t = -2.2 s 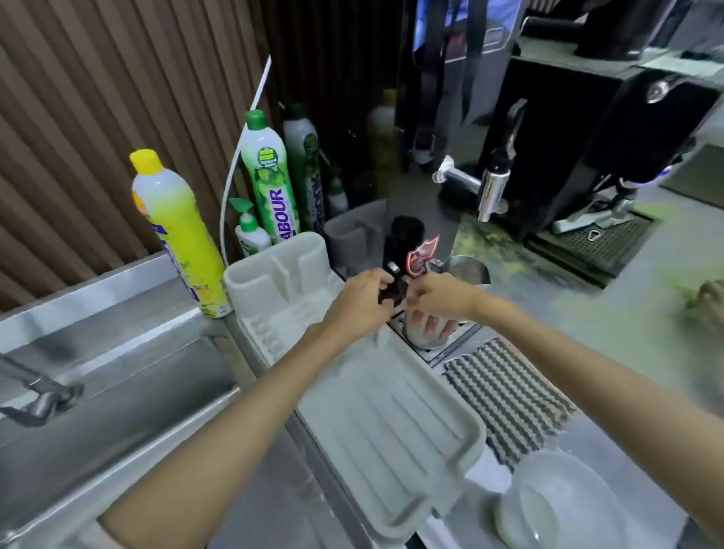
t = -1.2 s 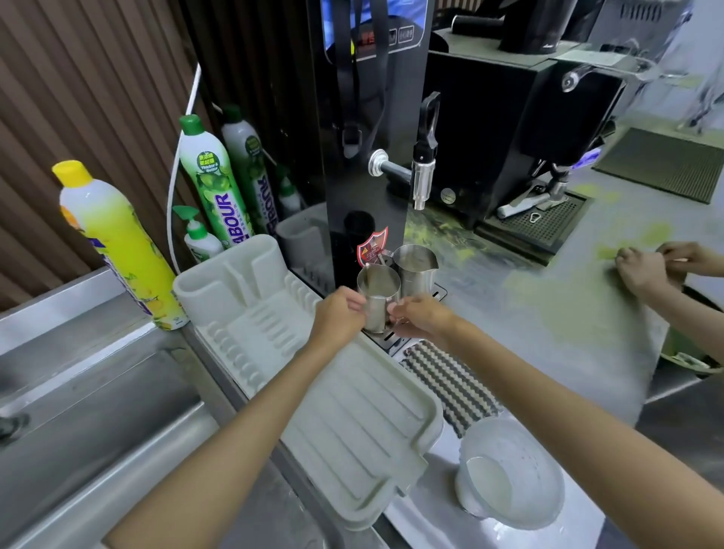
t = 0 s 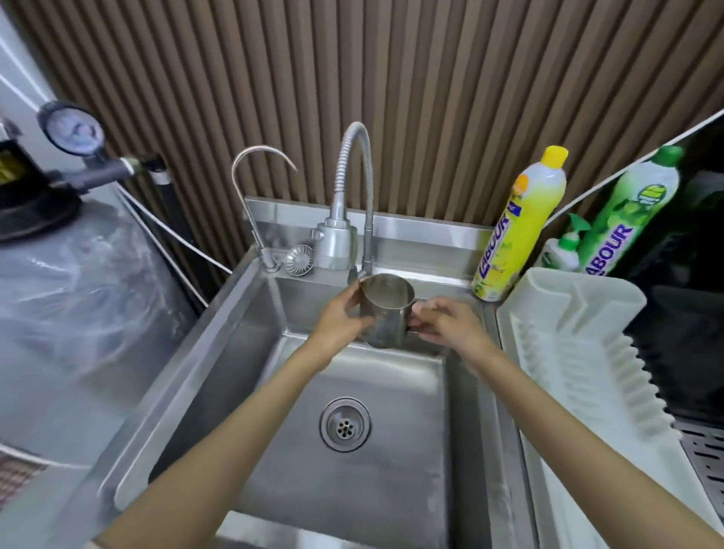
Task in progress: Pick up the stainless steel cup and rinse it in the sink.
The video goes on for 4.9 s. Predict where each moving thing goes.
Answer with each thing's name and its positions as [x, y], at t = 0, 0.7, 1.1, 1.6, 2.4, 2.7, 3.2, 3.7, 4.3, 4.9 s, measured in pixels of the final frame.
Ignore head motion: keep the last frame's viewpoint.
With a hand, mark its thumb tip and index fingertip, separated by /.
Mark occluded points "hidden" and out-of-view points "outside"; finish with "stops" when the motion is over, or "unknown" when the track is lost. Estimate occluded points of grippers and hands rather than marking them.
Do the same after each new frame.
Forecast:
stainless steel cup with handle: [386, 309] [387, 302] [393, 303] [384, 304] [356, 299] [334, 288] [345, 293] [335, 323] [327, 298] [332, 289]
left hand: [378, 321]/[368, 278] [361, 289]/[348, 287] unknown
right hand: [412, 306]/[418, 315] [411, 302]/[415, 307] [416, 305]/[419, 311] [408, 306]/[412, 314] [379, 294]/[386, 298] [361, 298]/[363, 307] [370, 291]/[375, 296] [368, 300]/[369, 313] [354, 305]/[349, 315] [351, 308]/[361, 316]

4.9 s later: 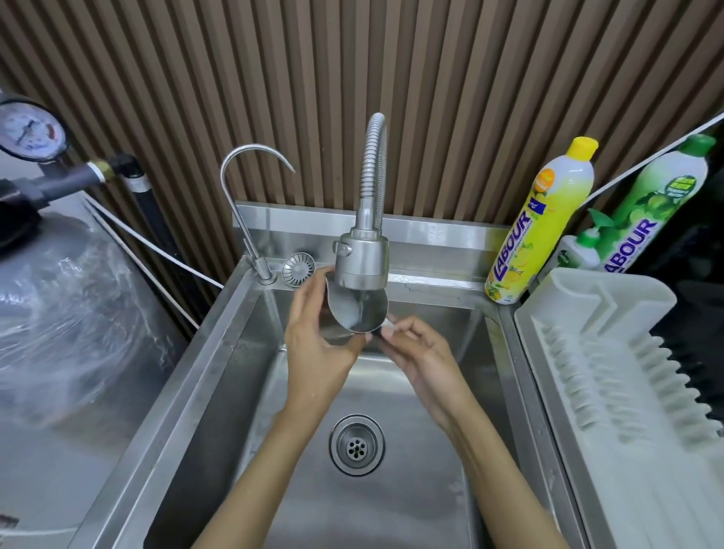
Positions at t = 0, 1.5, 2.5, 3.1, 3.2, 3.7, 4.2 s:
stainless steel cup with handle: [355, 309] [370, 299] [356, 312] [360, 304] [356, 305] [387, 335] [351, 314]
left hand: [380, 329]/[343, 261] [393, 321]/[347, 262] [388, 328]/[331, 268] [388, 324]/[349, 257] [380, 321]/[348, 254] [402, 328]/[381, 320] [392, 322]/[325, 270]
right hand: [377, 329]/[390, 337] [398, 315]/[412, 321] [386, 323]/[384, 332] [390, 321]/[399, 327] [382, 323]/[389, 329] [402, 304]/[419, 317] [379, 324]/[380, 336]

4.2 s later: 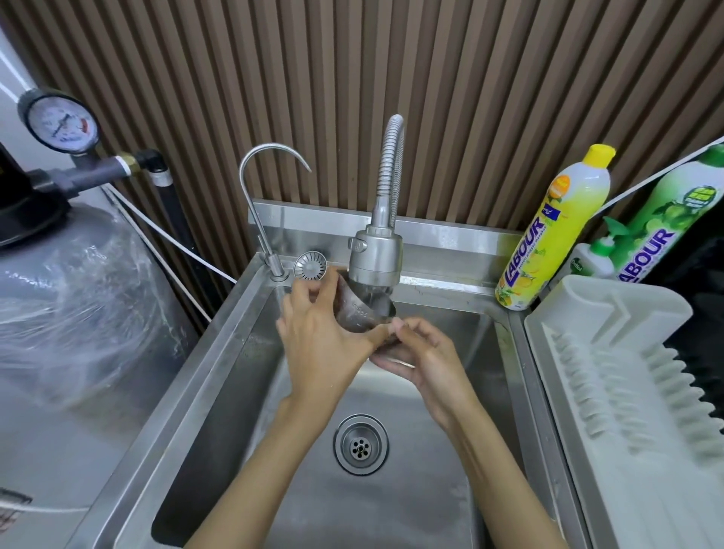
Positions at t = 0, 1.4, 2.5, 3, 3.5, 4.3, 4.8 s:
stainless steel cup with handle: [362, 310] [374, 301] [368, 311] [392, 325] [359, 309] [366, 295] [399, 318]
left hand: [403, 320]/[338, 266] [407, 323]/[362, 269] [389, 329]/[353, 267] [412, 339]/[386, 314] [396, 323]/[334, 273] [390, 310]/[356, 245] [419, 345]/[395, 308]
right hand: [390, 322]/[390, 333] [403, 312]/[413, 324] [387, 329]/[390, 341] [412, 305]/[426, 319] [389, 317]/[393, 329] [383, 320]/[391, 331] [417, 309]/[432, 321]

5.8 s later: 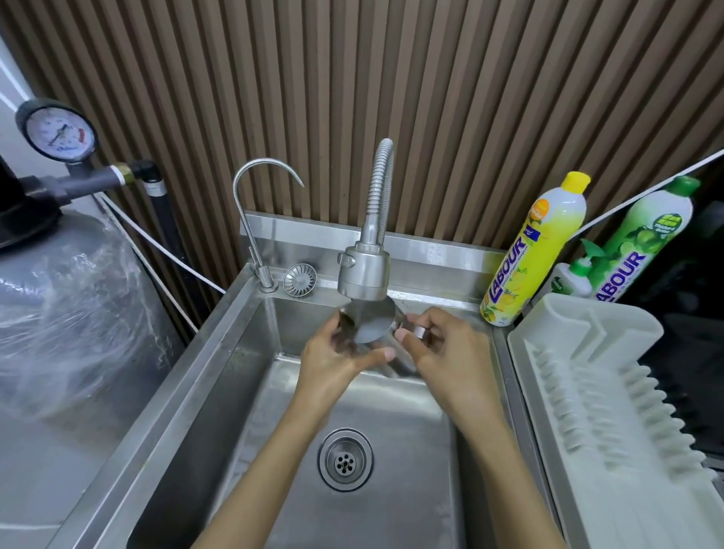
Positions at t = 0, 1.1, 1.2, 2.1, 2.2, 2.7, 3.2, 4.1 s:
stainless steel cup with handle: [374, 327] [367, 301] [358, 304] [375, 321] [374, 323] [375, 332] [355, 342] [361, 335]
left hand: [394, 362]/[373, 323] [390, 326]/[348, 268] [379, 327]/[344, 258] [385, 360]/[370, 339] [377, 368]/[364, 349] [358, 371]/[353, 341] [312, 321]/[328, 303] [319, 315]/[334, 298]
right hand: [398, 329]/[411, 342] [391, 313]/[398, 321] [375, 319]/[387, 330] [387, 325]/[381, 315] [382, 333]/[370, 323] [384, 331]/[384, 324] [384, 341]/[395, 352] [392, 324]/[399, 335]

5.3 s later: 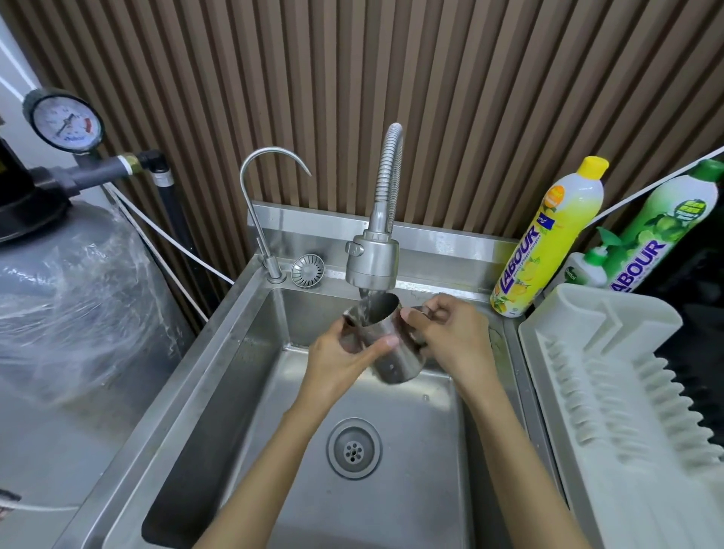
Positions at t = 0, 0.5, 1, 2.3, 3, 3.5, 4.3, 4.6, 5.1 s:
stainless steel cup with handle: [386, 336] [355, 311] [380, 306] [355, 333] [357, 303] [386, 315] [379, 308] [358, 298] [388, 329]
left hand: [401, 340]/[376, 323] [389, 324]/[329, 265] [404, 337]/[377, 293] [391, 321]/[345, 287] [395, 317]/[355, 253] [403, 325]/[377, 292] [398, 329]/[372, 298] [381, 320]/[351, 255] [400, 325]/[376, 306]
right hand: [401, 309]/[419, 324] [390, 313]/[387, 326] [413, 301]/[426, 315] [390, 312]/[395, 326] [388, 310]/[390, 321] [409, 295]/[425, 312] [405, 299]/[416, 309] [384, 310]/[391, 321] [404, 295]/[422, 314]

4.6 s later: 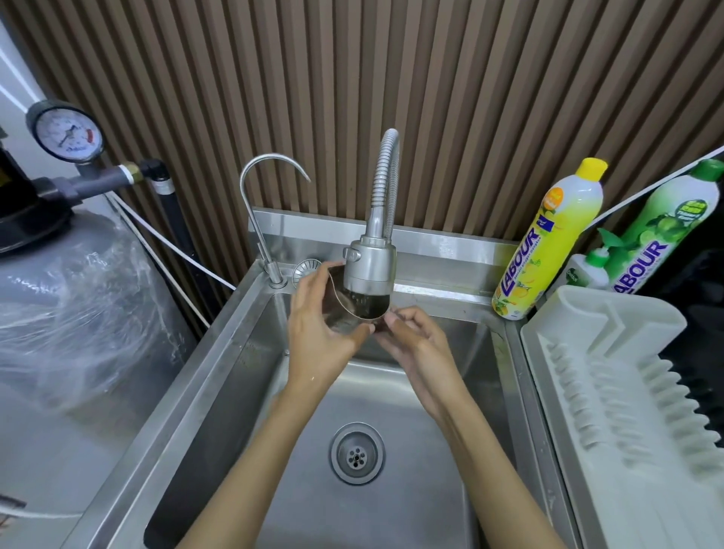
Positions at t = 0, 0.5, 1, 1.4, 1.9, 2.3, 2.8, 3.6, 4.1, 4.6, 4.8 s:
stainless steel cup with handle: [358, 303] [387, 334] [357, 313] [381, 323] [356, 314] [385, 322] [355, 316] [360, 318] [381, 315] [352, 330] [378, 348]
left hand: [380, 325]/[350, 261] [400, 330]/[376, 312] [384, 328]/[336, 267] [407, 331]/[372, 298] [385, 331]/[338, 270] [409, 331]/[380, 304] [395, 328]/[330, 272] [390, 334]/[334, 271] [408, 338]/[380, 297] [398, 320]/[337, 292] [400, 327]/[374, 316]
right hand: [383, 315]/[390, 326] [402, 300]/[421, 319] [385, 320]/[388, 332] [409, 307]/[422, 323] [387, 321]/[387, 334] [408, 304]/[424, 320] [386, 319]/[385, 333] [391, 321]/[387, 332] [416, 303]/[416, 307] [388, 318]/[386, 331] [403, 305]/[411, 321]

